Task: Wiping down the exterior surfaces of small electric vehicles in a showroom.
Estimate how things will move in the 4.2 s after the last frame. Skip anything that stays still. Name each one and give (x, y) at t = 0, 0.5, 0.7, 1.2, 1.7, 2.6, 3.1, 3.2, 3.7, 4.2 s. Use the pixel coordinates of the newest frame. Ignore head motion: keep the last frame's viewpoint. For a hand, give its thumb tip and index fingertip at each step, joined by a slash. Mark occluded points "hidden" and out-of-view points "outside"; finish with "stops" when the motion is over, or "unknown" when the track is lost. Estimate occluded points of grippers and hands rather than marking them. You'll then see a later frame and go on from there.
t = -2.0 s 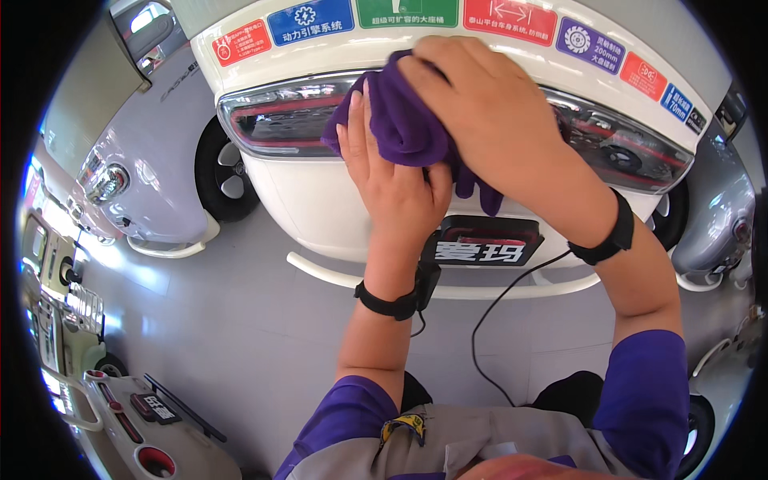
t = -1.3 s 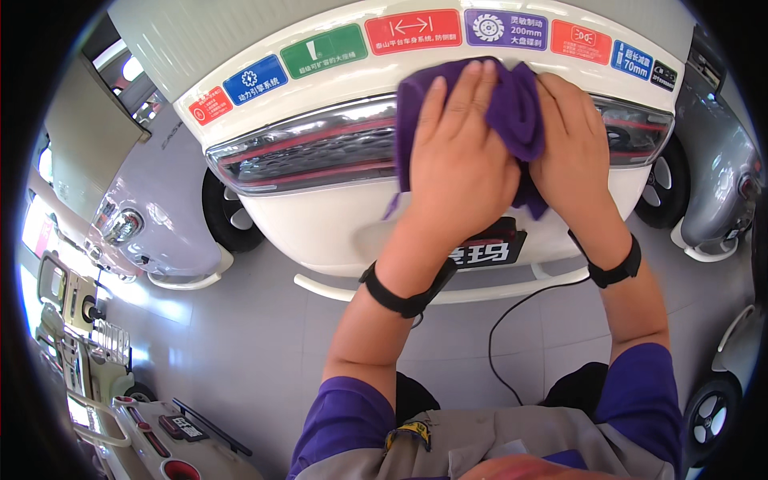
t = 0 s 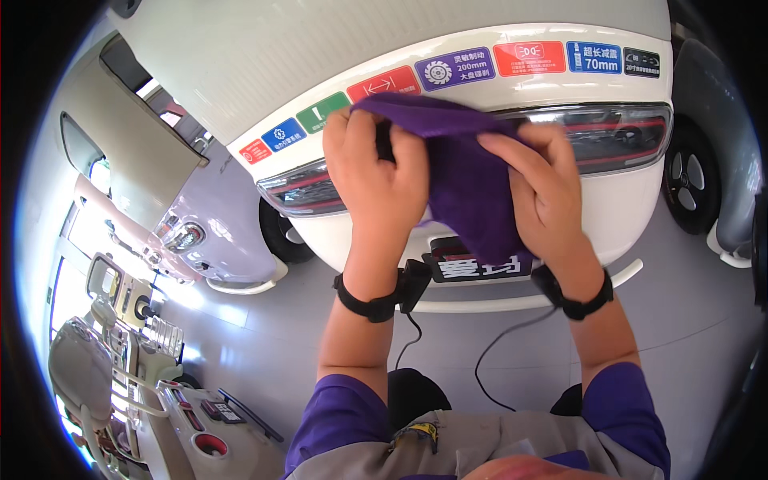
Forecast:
purple cleaning cloth: (462, 168) (437, 150) (462, 157) (469, 143) (478, 152) (544, 120) (526, 139) (555, 127) (630, 129) (647, 123)
left hand: (403, 131)/(393, 126) (405, 150)/(401, 126) (423, 168)/(436, 124) (444, 156)/(434, 114) (472, 179)/(445, 132) (545, 122)/(543, 82) (519, 151)/(528, 102) (552, 143)/(568, 90) (618, 132)/(648, 107) (634, 133)/(651, 85)
right hand: (511, 166)/(493, 140) (466, 145)/(452, 124) (482, 148)/(469, 129) (482, 133)/(473, 119) (493, 145)/(479, 127) (567, 127)/(579, 113) (539, 184)/(546, 157) (564, 180)/(576, 148) (629, 160)/(647, 146) (645, 157)/(673, 139)

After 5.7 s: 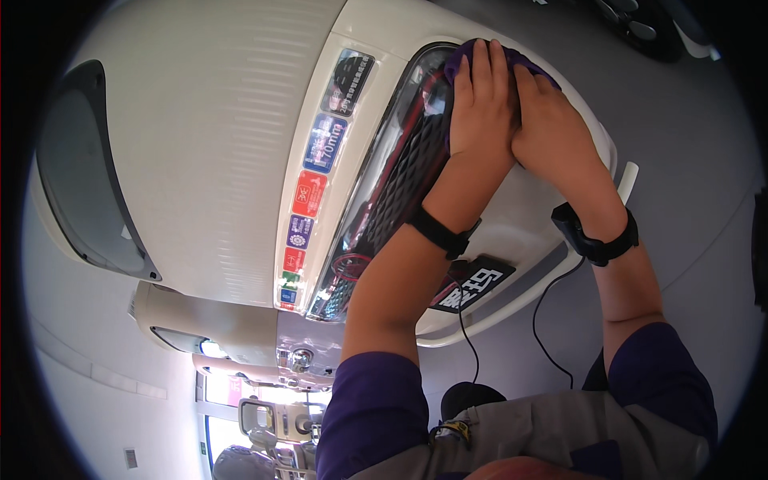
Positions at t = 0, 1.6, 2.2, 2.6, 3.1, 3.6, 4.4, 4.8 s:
purple cleaning cloth: (504, 74) (442, 97) (466, 87) (493, 78) (463, 120) (463, 151) (452, 187) (503, 148)
left hand: (511, 105)/(506, 58) (450, 128)/(420, 78) (479, 111)/(467, 64) (488, 91)/(483, 59) (477, 169)/(475, 132) (482, 185)/(472, 144) (505, 225)/(483, 197) (517, 202)/(494, 162)
right hand: (524, 112)/(520, 73) (468, 138)/(456, 110) (477, 128)/(478, 95) (498, 100)/(498, 81) (478, 144)/(484, 141) (484, 166)/(479, 157) (460, 198)/(456, 191) (510, 117)/(513, 109)

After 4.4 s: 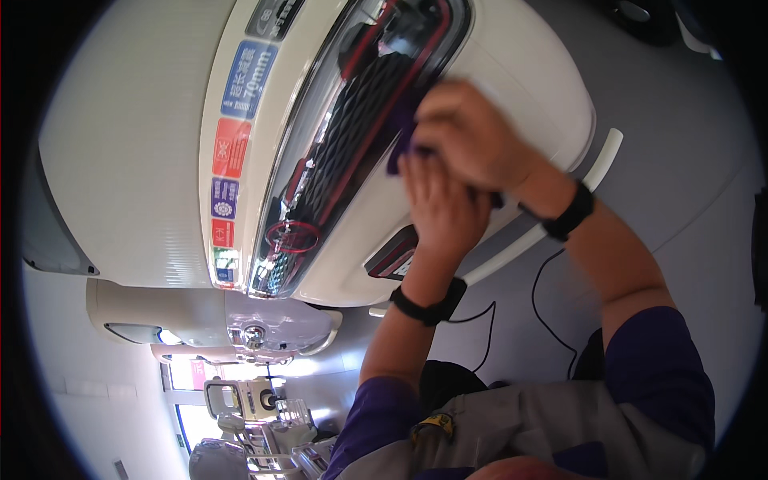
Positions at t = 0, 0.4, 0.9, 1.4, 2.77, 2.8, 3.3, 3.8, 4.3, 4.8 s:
purple cleaning cloth: (414, 134) (482, 91) (421, 156) (477, 103) (475, 96) (472, 96) (422, 142) (466, 87) (387, 219) (414, 195)
left hand: (476, 183)/(452, 149) (493, 157)/(469, 108) (468, 185)/(426, 172) (489, 150)/(458, 102) (502, 131)/(471, 95) (497, 135)/(467, 100) (481, 171)/(434, 142) (505, 141)/(472, 95) (457, 243)/(419, 224) (445, 226)/(401, 202)
right hand: (426, 147)/(422, 137) (493, 57)/(499, 47) (421, 158)/(433, 149) (497, 54)/(496, 46) (497, 58)/(497, 54) (490, 63)/(489, 58) (437, 146)/(427, 127) (455, 90)/(448, 53) (398, 241)/(383, 226) (423, 169)/(388, 172)

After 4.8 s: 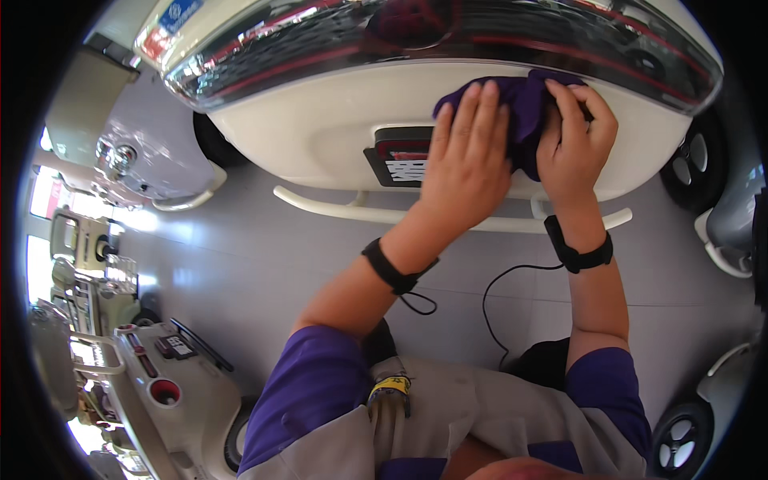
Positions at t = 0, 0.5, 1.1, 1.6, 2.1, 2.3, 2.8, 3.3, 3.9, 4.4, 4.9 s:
purple cleaning cloth: (522, 114) (351, 124) (426, 131) (463, 122) (402, 126) (478, 132) (462, 118) (461, 120) (458, 123) (483, 131) (332, 131)
left hand: (501, 162)/(500, 106) (387, 160)/(361, 130) (413, 142)/(415, 125) (434, 148)/(438, 132) (387, 133)/(379, 94) (459, 146)/(462, 100) (440, 134)/(438, 94) (446, 142)/(440, 100) (446, 140)/(442, 107) (437, 138)/(459, 111) (321, 131)/(309, 122)
right hand: (556, 108)/(546, 80) (344, 130)/(323, 112) (435, 117)/(412, 98) (487, 133)/(461, 105) (406, 133)/(388, 107) (490, 139)/(471, 113) (467, 138)/(461, 107) (472, 147)/(457, 115) (469, 143)/(455, 115) (522, 110)/(510, 88) (315, 127)/(315, 124)

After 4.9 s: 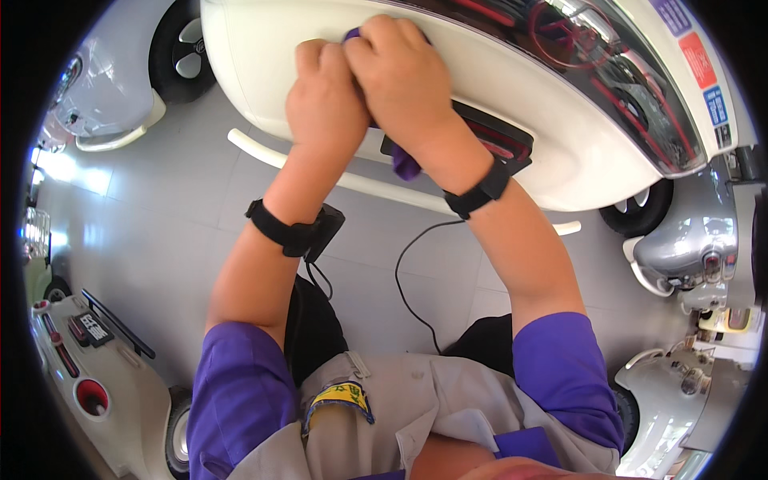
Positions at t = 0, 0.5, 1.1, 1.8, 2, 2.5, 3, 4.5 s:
purple cleaning cloth: (372, 78) (461, 115) (531, 196) (511, 190) (509, 190) (518, 188) (524, 183) (573, 173)
left hand: (353, 74)/(346, 58) (443, 102)/(454, 70) (511, 209)/(531, 198) (488, 199)/(504, 188) (482, 201)/(496, 190) (497, 199)/(515, 174) (507, 198)/(525, 174) (547, 197)/(565, 170)
right hand: (358, 66)/(361, 63) (477, 98)/(474, 81) (538, 189)/(535, 182) (521, 184)/(522, 177) (525, 189)/(522, 183) (530, 177)/(530, 165) (532, 173)/(535, 162) (584, 165)/(590, 154)

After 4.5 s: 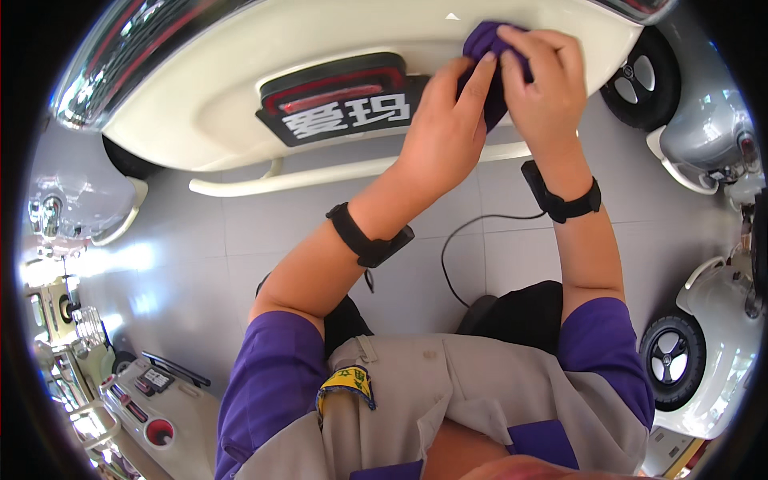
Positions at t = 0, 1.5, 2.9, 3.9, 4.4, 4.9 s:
purple cleaning cloth: (494, 66) (489, 91) (468, 49) (465, 66) (462, 53) (516, 78)
left hand: (478, 111)/(481, 68) (481, 129)/(481, 92) (475, 113)/(456, 54) (471, 122)/(450, 65) (471, 125)/(461, 65) (488, 124)/(500, 64)
right hand: (506, 50)/(499, 31) (483, 81)/(494, 81) (463, 51)/(466, 30) (458, 66)/(457, 46) (459, 65)/(457, 44) (518, 59)/(523, 40)

